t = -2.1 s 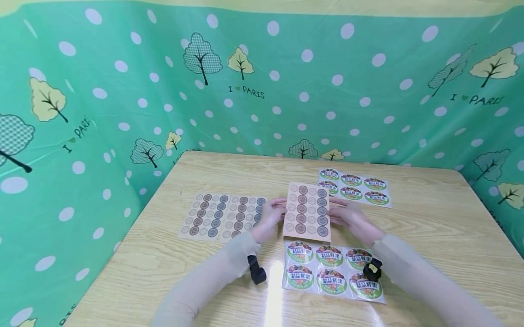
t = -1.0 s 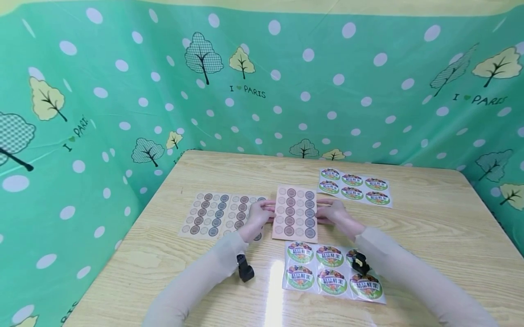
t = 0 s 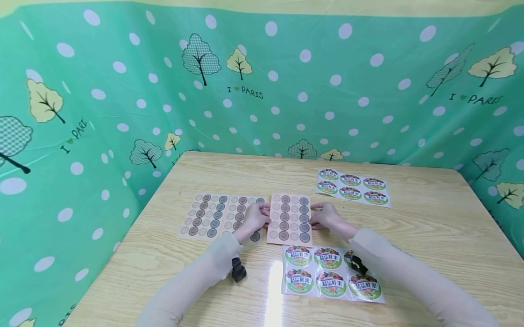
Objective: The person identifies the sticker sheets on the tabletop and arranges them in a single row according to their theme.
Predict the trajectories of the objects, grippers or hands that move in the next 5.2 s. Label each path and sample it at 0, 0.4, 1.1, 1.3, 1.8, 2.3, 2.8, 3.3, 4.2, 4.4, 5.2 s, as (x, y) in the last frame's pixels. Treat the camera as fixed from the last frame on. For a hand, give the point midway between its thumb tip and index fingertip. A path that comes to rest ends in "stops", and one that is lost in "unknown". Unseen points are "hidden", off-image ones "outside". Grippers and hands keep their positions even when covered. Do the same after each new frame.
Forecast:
left hand: (267, 215) (266, 216) (264, 216) (264, 215) (263, 215) (264, 216) (264, 213) (275, 221) (285, 238) (287, 242) (290, 252)
right hand: (309, 215) (307, 216) (306, 216) (305, 216) (305, 216) (305, 215) (306, 217) (314, 224) (341, 242) (348, 245) (358, 257)

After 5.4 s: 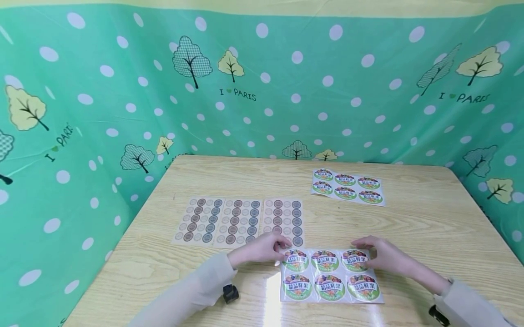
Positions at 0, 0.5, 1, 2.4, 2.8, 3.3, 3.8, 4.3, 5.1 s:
white sheet of oval fruit stickers: (327, 274) (328, 275) (329, 276) (331, 277) (332, 276) (334, 273) (336, 271) (340, 263) (348, 254)
left hand: (287, 255) (287, 258) (287, 259) (289, 259) (290, 258) (292, 255) (294, 250) (297, 242) (307, 232)
right hand: (355, 258) (358, 263) (358, 263) (361, 260) (363, 257) (368, 254) (371, 251) (377, 245) (386, 240)

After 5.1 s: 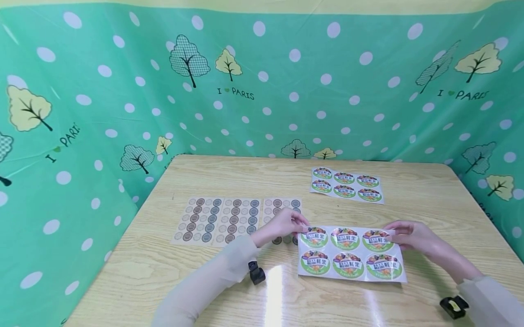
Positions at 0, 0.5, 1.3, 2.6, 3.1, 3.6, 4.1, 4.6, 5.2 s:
white sheet of oval fruit stickers: (347, 253) (352, 248) (354, 238) (350, 235) stops
left hand: (306, 231) (311, 225) (316, 218) stops
right hand: (385, 238) (388, 233) (390, 226) (384, 224) stops

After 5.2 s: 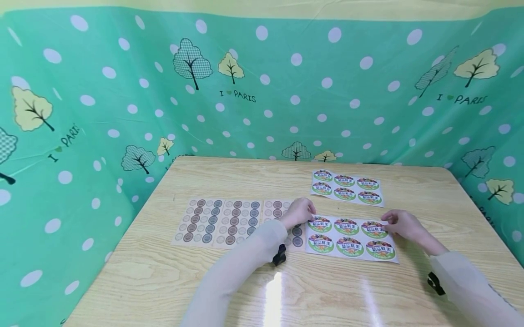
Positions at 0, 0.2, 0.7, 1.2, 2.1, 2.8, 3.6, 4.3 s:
left hand: (313, 218) (314, 216) (313, 203) (312, 193) (311, 185) (314, 187) (315, 191) unknown
right hand: (383, 226) (384, 223) (385, 210) (384, 196) (378, 181) (374, 182) (373, 185) unknown

